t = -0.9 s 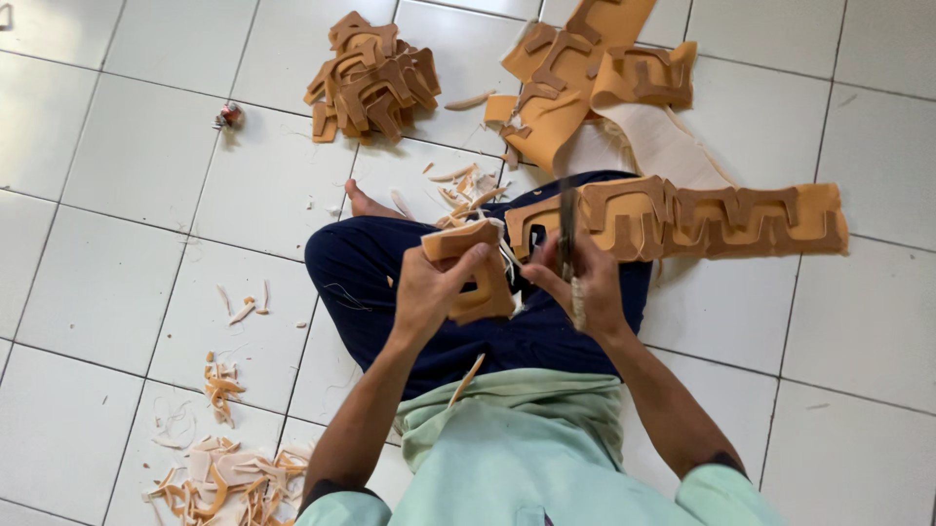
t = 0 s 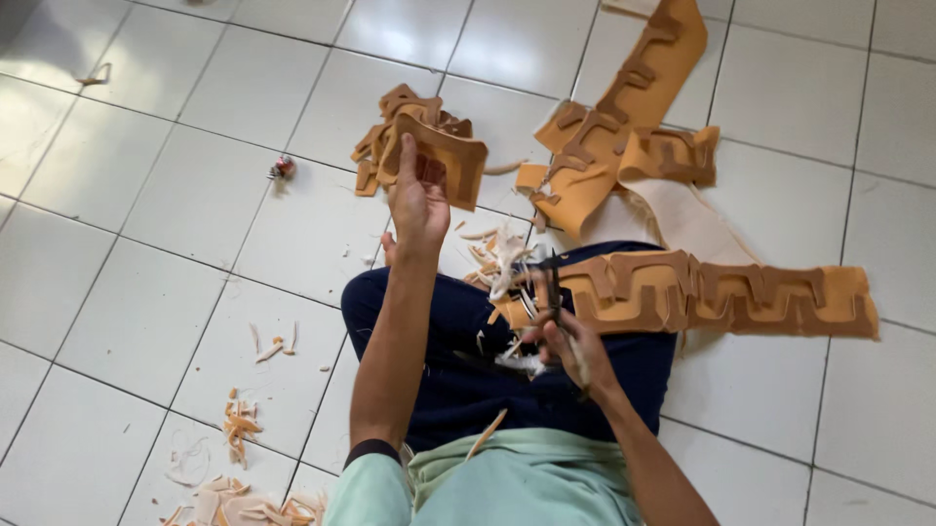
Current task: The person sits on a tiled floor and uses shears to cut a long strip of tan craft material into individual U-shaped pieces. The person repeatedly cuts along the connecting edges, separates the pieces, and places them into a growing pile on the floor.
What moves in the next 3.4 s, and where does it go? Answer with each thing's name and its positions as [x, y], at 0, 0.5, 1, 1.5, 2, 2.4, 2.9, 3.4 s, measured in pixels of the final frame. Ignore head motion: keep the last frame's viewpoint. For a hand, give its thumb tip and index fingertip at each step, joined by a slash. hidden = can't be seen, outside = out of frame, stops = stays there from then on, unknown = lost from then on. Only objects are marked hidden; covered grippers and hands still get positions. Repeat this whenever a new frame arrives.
metal shears: [556, 314] [613, 281] [652, 337] [628, 369] [594, 361] [585, 328] [590, 321] [601, 327]
tan U-shaped piece: [437, 158] [394, 146] [409, 139] stops
long tan strip with brown U shapes: [693, 297] [693, 297] [693, 297] [681, 270] [683, 266] [673, 277] [664, 275] [655, 280]
left hand: [404, 144]/[411, 135] [366, 125]/[375, 131] [556, 354]/[550, 355] [569, 265]/[569, 262] [579, 243]/[571, 225] [562, 272]/[555, 257] [556, 269]/[557, 266] [552, 274]/[549, 266]
right hand: [548, 320]/[529, 320] [642, 273]/[594, 289] [639, 350]/[624, 335] [613, 369]/[603, 370] [604, 365]/[572, 372] [584, 335]/[562, 342] [589, 328]/[574, 354] [597, 339]/[595, 362]

